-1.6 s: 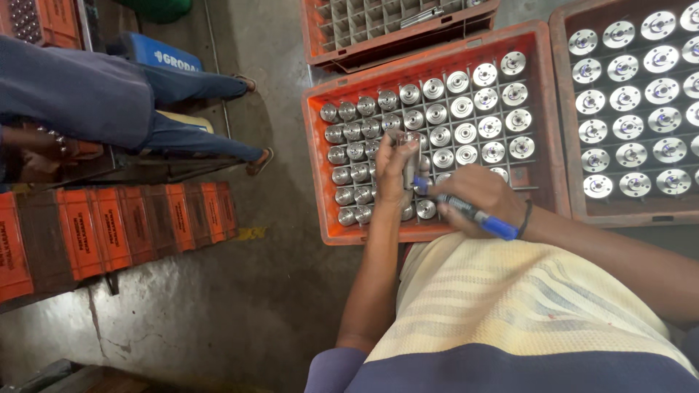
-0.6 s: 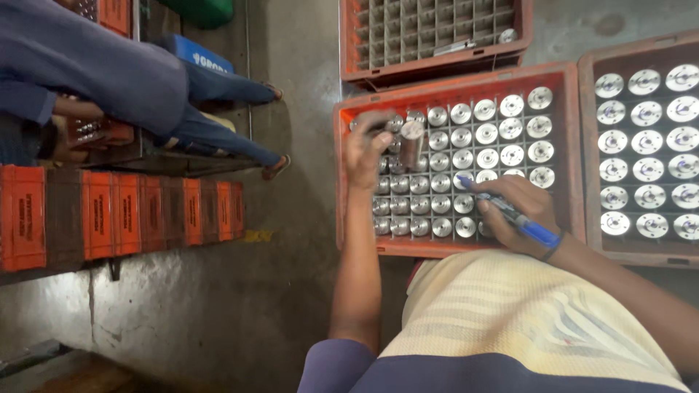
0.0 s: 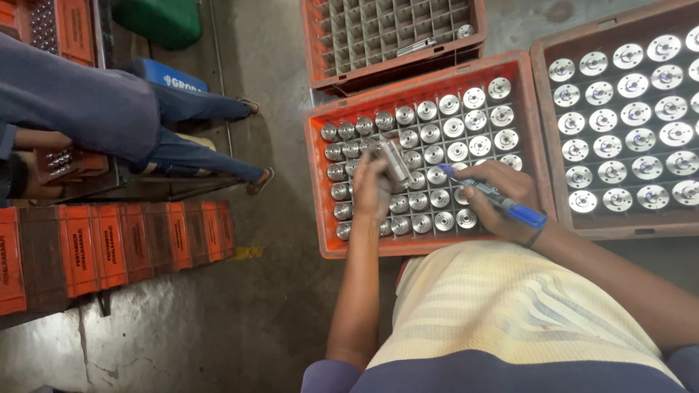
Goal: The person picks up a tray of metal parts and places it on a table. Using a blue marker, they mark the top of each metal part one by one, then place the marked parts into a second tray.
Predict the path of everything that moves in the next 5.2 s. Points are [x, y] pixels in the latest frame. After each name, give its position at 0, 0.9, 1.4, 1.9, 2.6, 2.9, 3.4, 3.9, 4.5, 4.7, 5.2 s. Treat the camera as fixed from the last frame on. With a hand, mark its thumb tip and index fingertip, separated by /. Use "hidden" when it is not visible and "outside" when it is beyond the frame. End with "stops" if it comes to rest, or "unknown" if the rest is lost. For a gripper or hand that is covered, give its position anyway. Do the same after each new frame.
blue marker: [494, 196] [470, 207] [479, 199] [483, 197] [461, 202] [497, 183] [522, 170] [461, 223] [475, 202] [477, 199] [451, 215]
steel cylinder part: [394, 162] [389, 159] [388, 143] stops
steel cylinder part: [384, 121] [384, 121] [384, 121] [389, 119] [411, 162] [443, 168] [437, 168] [416, 167] [379, 133] [383, 120] [383, 120]
steel cylinder part: [365, 127] [365, 127] [365, 127] [365, 127] [365, 127] [365, 127] [365, 127] [365, 127] [365, 127] [364, 128] [377, 151]
left hand: [387, 155]/[388, 140] [400, 146]/[393, 144] [387, 130]/[371, 119] [406, 123]/[384, 104] [396, 141]/[417, 145] [421, 146]/[413, 148] [432, 169]/[429, 150] [402, 153]/[421, 150] [391, 139]/[378, 126] [377, 135]/[359, 114] [354, 131]/[375, 130]
right hand: [462, 191]/[458, 179] [444, 203]/[437, 191] [455, 193]/[450, 179] [457, 192]/[451, 179] [435, 203]/[429, 188] [472, 173]/[466, 161] [499, 159]/[501, 144] [444, 209]/[437, 196] [449, 198]/[445, 183] [451, 196]/[449, 182] [433, 208]/[427, 194]

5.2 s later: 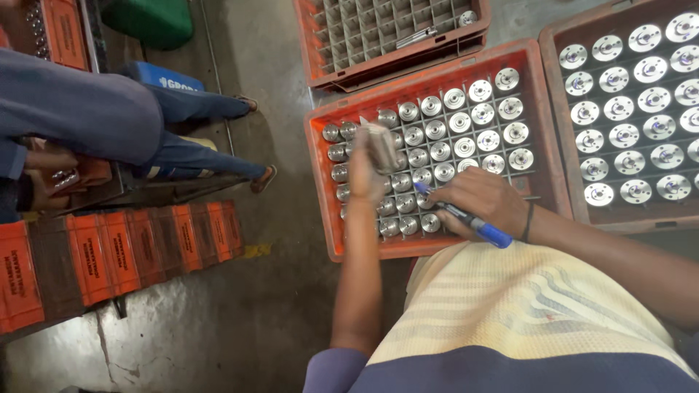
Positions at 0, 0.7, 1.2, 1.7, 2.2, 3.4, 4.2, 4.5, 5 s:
blue marker: [463, 215] [463, 210] [469, 196] [453, 204] [458, 218] [453, 224] [466, 204] [445, 223] [453, 220]
steel cylinder part: [382, 150] [394, 158] [368, 124] stops
steel cylinder part: hidden hidden [370, 145] [397, 163] [397, 168] [374, 145] stops
steel cylinder part: hidden hidden hidden hidden hidden [404, 179] [378, 166] stops
steel cylinder part: [359, 169] [359, 169] [359, 169] [359, 169] [359, 169] [359, 169] [352, 171] [384, 180] [393, 183]
left hand: [357, 130]/[379, 127] [391, 138]/[397, 135] [375, 150]/[355, 136] [391, 148]/[400, 139] [386, 150]/[391, 143] [401, 162]/[395, 153] [361, 176]/[345, 164] [364, 165]/[383, 158] [382, 168]/[393, 162]
right hand: [444, 208]/[437, 194] [440, 208]/[434, 194] [447, 194]/[443, 180] [431, 204]/[424, 190] [435, 214]/[430, 201] [434, 216]/[427, 205] [441, 203]/[436, 189] [424, 222]/[415, 211] [431, 219]/[423, 206]

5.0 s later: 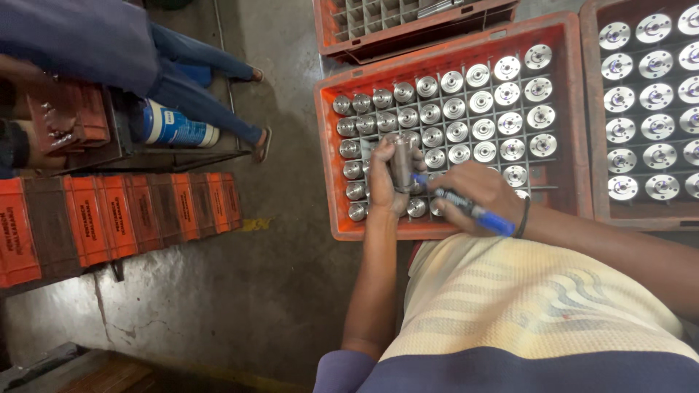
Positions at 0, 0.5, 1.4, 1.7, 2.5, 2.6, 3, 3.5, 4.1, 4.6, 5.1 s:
blue marker: [464, 205] [475, 192] [462, 193] [461, 205] [475, 191] [484, 182] [454, 212] [460, 204] [477, 186] [468, 197] [467, 189]
steel cylinder part: [402, 163] [360, 154] [368, 146] stops
steel cylinder part: [349, 148] [368, 154] [400, 165] [408, 165] [355, 150] [349, 148] stops
steel cylinder part: [346, 127] [346, 127] [346, 127] [346, 127] [342, 128] [333, 126] [408, 154] [392, 158] [366, 141] [346, 126] [346, 126]
steel cylinder part: [366, 124] [366, 124] [366, 124] [366, 124] [366, 124] [366, 124] [366, 124] [366, 124] [353, 126] [405, 155] [361, 131]
left hand: [392, 146]/[403, 141] [365, 162]/[346, 136] [378, 144]/[404, 140] [396, 146]/[401, 139] [352, 135]/[331, 119] [339, 130]/[322, 112] [390, 139]/[406, 133] [379, 139]/[390, 128] [360, 128]/[344, 116] [388, 135]/[405, 131] [369, 124]/[360, 121]
right hand: [441, 203]/[434, 188] [448, 187]/[444, 172] [436, 200]/[430, 187] [442, 203]/[434, 191] [450, 187]/[446, 172] [455, 180]/[450, 166] [437, 196]/[428, 181] [438, 200]/[432, 187] [450, 182]/[445, 167] [440, 199]/[432, 186] [439, 187]/[435, 174]

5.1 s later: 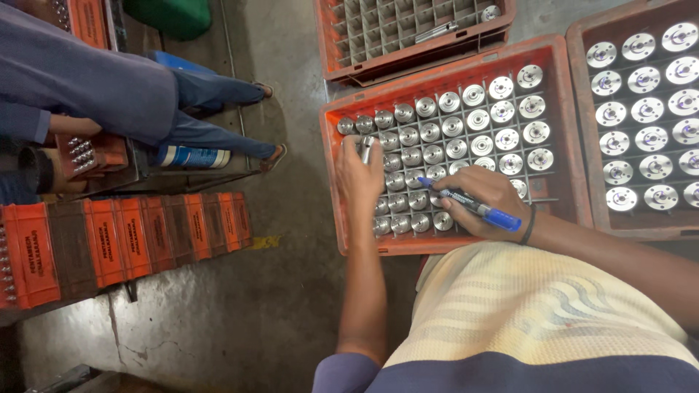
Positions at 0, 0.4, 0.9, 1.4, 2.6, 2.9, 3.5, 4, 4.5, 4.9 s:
blue marker: [470, 203] [474, 201] [482, 194] [492, 190] [474, 201] [475, 200] [461, 223] [465, 212] [527, 198] [644, 190]
steel cylinder part: [365, 124] [365, 124] [364, 124] [347, 128] [361, 125] stops
steel cylinder part: [346, 127] [346, 127] [346, 127] hidden hidden [344, 126] [413, 166] [391, 164] [345, 131] [349, 124]
left hand: [373, 143]/[365, 141] [368, 142]/[349, 137] [370, 145]/[368, 134] [352, 132]/[343, 113] [363, 138]/[348, 115] [354, 136]/[334, 123] [394, 145]/[419, 146] [378, 143]/[391, 136] [360, 136]/[349, 125] [477, 184]/[468, 169]
right hand: [443, 202]/[438, 189] [448, 199]/[444, 185] [457, 192]/[452, 177] [463, 188]/[458, 174] [451, 199]/[444, 186] [452, 199]/[447, 185] [443, 211]/[433, 195] [443, 210]/[436, 196] [505, 184]/[505, 168] [619, 168]/[619, 154]

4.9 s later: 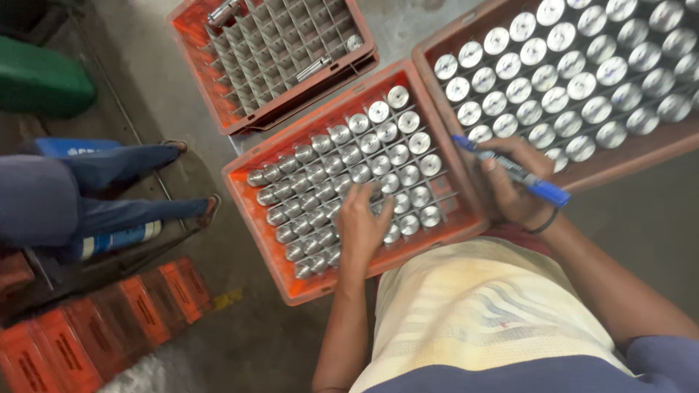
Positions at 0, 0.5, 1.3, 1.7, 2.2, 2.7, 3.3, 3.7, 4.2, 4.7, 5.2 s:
blue marker: [511, 170] [515, 162] [506, 176] [515, 176] [525, 163] [524, 173] [503, 184] [512, 171] [514, 167] [522, 164] [500, 184]
steel cylinder part: [430, 165] [438, 160] [419, 155] [433, 157] [462, 162] stops
steel cylinder part: [399, 154] [399, 154] [399, 154] [399, 154] [399, 154] [399, 154] [399, 154] [399, 154] [399, 154] [387, 151] [412, 164]
left hand: [390, 197]/[379, 185] [442, 172]/[420, 156] [387, 155]/[387, 141] [430, 162]/[414, 150] [429, 174]/[416, 170] [400, 169]/[387, 149] [407, 157]/[404, 146] [423, 171]/[404, 161] [407, 164]/[392, 174] [392, 153]/[372, 140] [402, 150]/[403, 142]
right hand: [488, 158]/[485, 145] [490, 163]/[479, 151] [475, 188]/[462, 178] [485, 179]/[476, 169] [494, 165]/[487, 153] [490, 174]/[483, 164] [472, 198]/[464, 191] [481, 173]/[474, 161] [483, 170]/[476, 158] [487, 170]/[479, 158] [471, 187]/[463, 175]

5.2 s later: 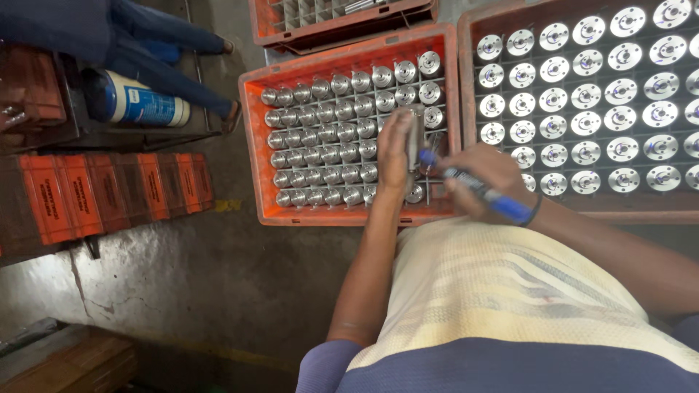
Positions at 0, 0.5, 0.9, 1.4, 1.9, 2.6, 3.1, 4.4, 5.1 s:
blue marker: [476, 188] [504, 171] [507, 171] [476, 189] [483, 186] [494, 178] [494, 178] [484, 173] [475, 187]
steel cylinder part: [413, 140] [404, 126] hidden hidden hidden hidden hidden hidden hidden
steel cylinder part: [433, 117] [433, 117] [430, 119] [412, 136] [417, 141] [421, 111] [432, 113] [432, 119] [432, 119]
steel cylinder part: [429, 93] [429, 93] [429, 93] [429, 93] [429, 93] [429, 93] [429, 93] [429, 93] [409, 104]
left hand: [408, 122]/[414, 115] [413, 138]/[395, 107] [440, 133]/[421, 108] [396, 108]/[425, 109] [415, 121]/[421, 114] [422, 122]/[418, 112] [407, 107]/[407, 102] [410, 105]/[398, 96] [390, 86]/[412, 76]
right hand: [449, 180]/[445, 166] [475, 158]/[472, 146] [479, 160]/[477, 145] [453, 183]/[447, 169] [458, 179]/[453, 165] [467, 168]/[465, 154] [468, 168]/[465, 155] [456, 167]/[452, 152] [457, 175]/[453, 160]

